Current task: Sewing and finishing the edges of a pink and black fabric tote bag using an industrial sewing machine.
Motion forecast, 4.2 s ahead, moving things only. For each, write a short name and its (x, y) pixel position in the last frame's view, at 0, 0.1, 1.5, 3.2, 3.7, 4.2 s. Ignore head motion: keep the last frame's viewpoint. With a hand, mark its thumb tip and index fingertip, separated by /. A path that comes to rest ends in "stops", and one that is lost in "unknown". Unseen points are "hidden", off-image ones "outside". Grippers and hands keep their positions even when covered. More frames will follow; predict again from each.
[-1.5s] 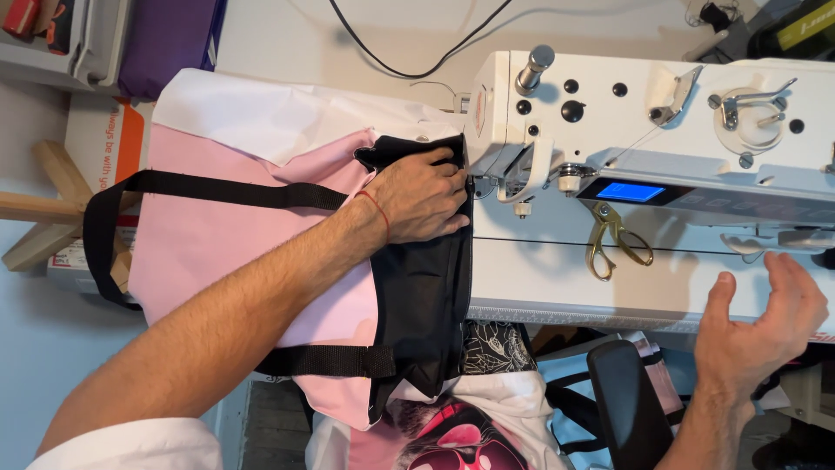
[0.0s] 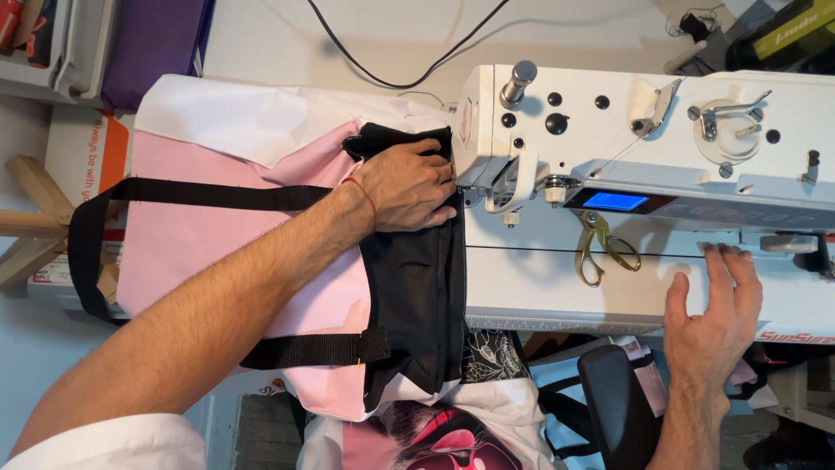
left hand: (452, 216)/(435, 188) (453, 215)/(436, 185) (452, 219)/(427, 193) (456, 228)/(438, 206) (458, 226)/(439, 202) (462, 217)/(457, 209)
right hand: (678, 282)/(709, 253) (683, 282)/(702, 257) (671, 271)/(680, 255) unknown

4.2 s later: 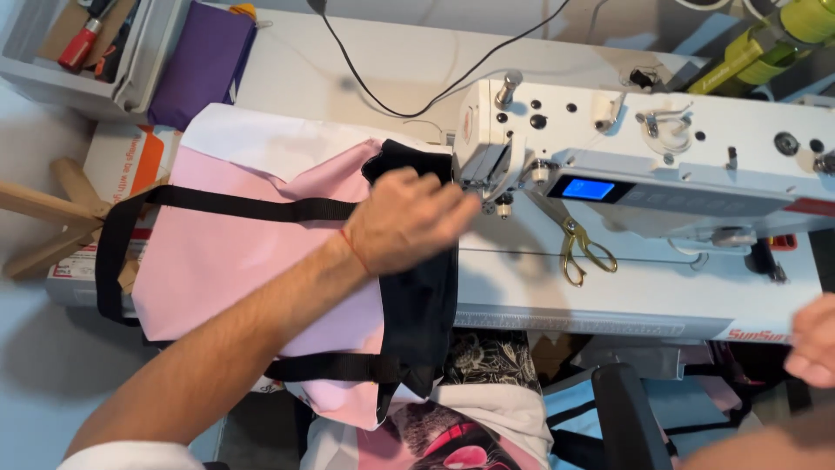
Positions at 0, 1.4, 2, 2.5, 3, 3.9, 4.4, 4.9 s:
pink and black tote bag: (298, 261) (298, 261) (298, 261) (298, 261) (298, 261) (308, 239) (306, 237) (297, 279)
thin white sewing thread: hidden (479, 191) (483, 192) (487, 201) (484, 244) (477, 182) (468, 195) (485, 288)
left hand: (457, 217)/(454, 210) (478, 193)/(455, 177) (481, 183)/(459, 161) (469, 197)/(457, 183) (461, 254)/(448, 248) (448, 192)/(444, 179) (449, 211)/(435, 207) (468, 279)/(455, 270)

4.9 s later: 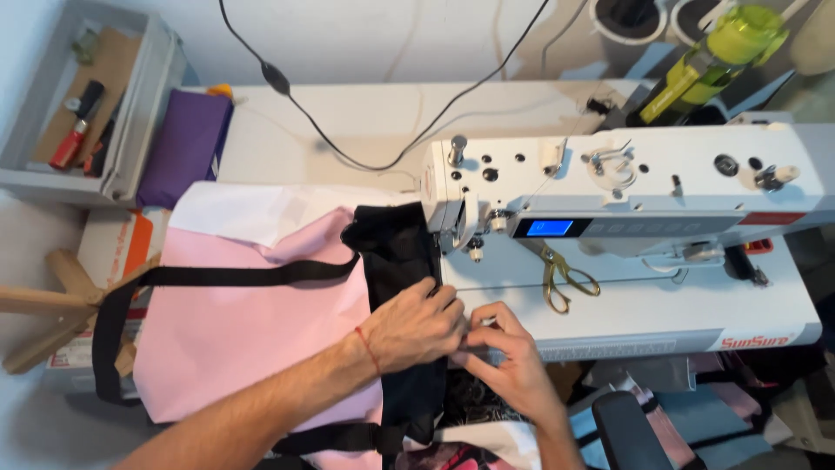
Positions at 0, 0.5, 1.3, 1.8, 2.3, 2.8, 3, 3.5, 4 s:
gold-handled scissors: (555, 266) (555, 266) (555, 266) (555, 266) (555, 266) (559, 285) (557, 285) (607, 360) (563, 382)
thin white sewing thread: (463, 339) (444, 322) (450, 380) (481, 438) (588, 393) (581, 368) (570, 357) (556, 335) (547, 334)
left hand: (446, 331)/(433, 323) (439, 335)/(428, 326) (445, 409)/(435, 396) outside (571, 408)/(571, 387) (567, 370)/(564, 363) (560, 359)/(554, 356) (549, 339)/(543, 337) (543, 340)/(536, 340)
right hand: (467, 339)/(472, 333) (448, 331)/(448, 323) (453, 380)/(460, 370) (482, 425)/(487, 407) (603, 397)/(598, 393) (567, 318)/(573, 304) (568, 317)/(581, 296) (594, 394)/(586, 374) (557, 436)/(551, 422)

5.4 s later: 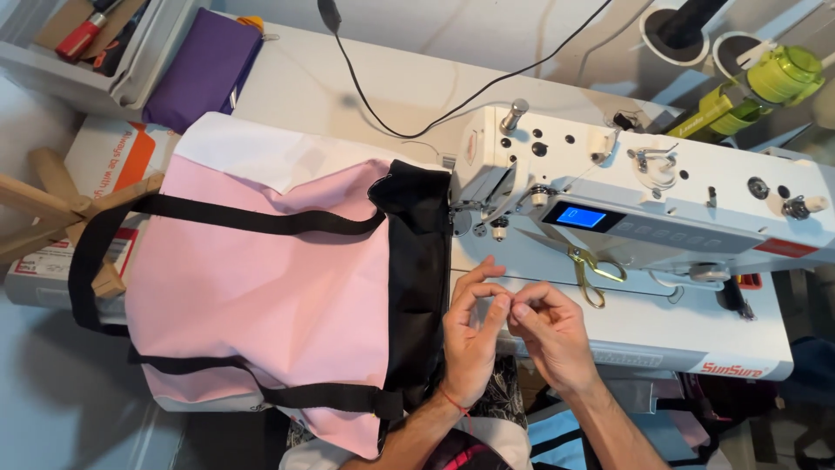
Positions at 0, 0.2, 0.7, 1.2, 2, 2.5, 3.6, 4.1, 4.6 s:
pink and black tote bag: (290, 277) (290, 277) (290, 277) (301, 255) (298, 247) (296, 246) (298, 269) (284, 276) (284, 277)
thin white sewing thread: (511, 298) (509, 302) (523, 268) (482, 218) (482, 219) (481, 217) (464, 223) (451, 227) (447, 228)
left hand: (507, 301)/(510, 299) (501, 299)/(504, 295) (498, 313)/(497, 299) (483, 288)/(467, 245) (470, 280)/(458, 237) (480, 255)/(469, 242) (464, 254)/(464, 233) (453, 238)/(454, 221) (453, 241)/(448, 219)
right hand: (522, 308)/(518, 303) (520, 308)/(516, 308) (529, 268)/(523, 270) (480, 222)/(483, 221) (484, 217)/(489, 217) (484, 225)/(490, 220) (483, 247)/(495, 225) (476, 249)/(479, 227) (475, 254)/(475, 227)

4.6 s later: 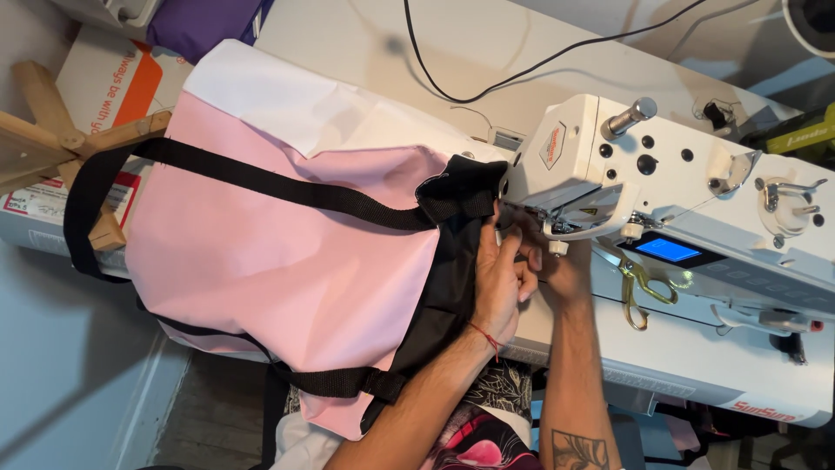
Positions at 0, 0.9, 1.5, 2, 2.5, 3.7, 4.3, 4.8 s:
pink and black tote bag: (311, 242) (311, 242) (311, 242) (311, 242) (311, 242) (311, 242) (311, 242) (330, 246)
thin white sewing thread: (504, 213) (508, 212) (504, 211) (498, 262) (512, 332) (535, 309) (538, 312) (491, 257)
left hand: (515, 232)/(510, 204) (509, 237)/(510, 203) (507, 242)/(506, 206) (508, 287)/(504, 259) (503, 361)/(509, 365) (524, 331)/(541, 300) (521, 315)/(511, 307) (484, 307)/(495, 278)
right hand: (528, 245)/(534, 214) (532, 258)/(521, 240) (530, 256)/(521, 249) (531, 295)/(507, 264) (542, 330)/(528, 317) (523, 329)/(530, 311) (552, 330)/(554, 322) (493, 304)/(492, 287)

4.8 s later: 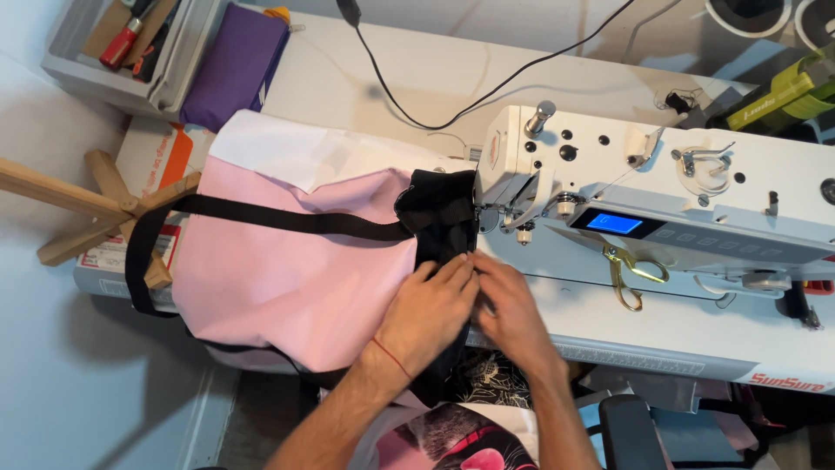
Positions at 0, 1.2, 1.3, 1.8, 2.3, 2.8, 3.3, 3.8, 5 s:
thin white sewing thread: (472, 257) (512, 263) (528, 267) (544, 285) (555, 283) (561, 279) (564, 285) (566, 284) (548, 268)
left hand: (463, 302)/(472, 275) (498, 254)/(515, 227) (520, 267)/(543, 232) (530, 290)/(535, 277) (543, 282)/(543, 276) (548, 279)/(549, 272) (557, 284)/(554, 271) (547, 281)/(546, 268) (537, 276)/(533, 265)
right hand: (479, 301)/(476, 286) (516, 273)/(523, 266) (524, 280)/(532, 268) (547, 299)/(560, 286) (556, 302)/(573, 286) (596, 342)/(617, 328) (568, 287)/(569, 291) (571, 299)/(587, 282) (547, 286)/(561, 266)

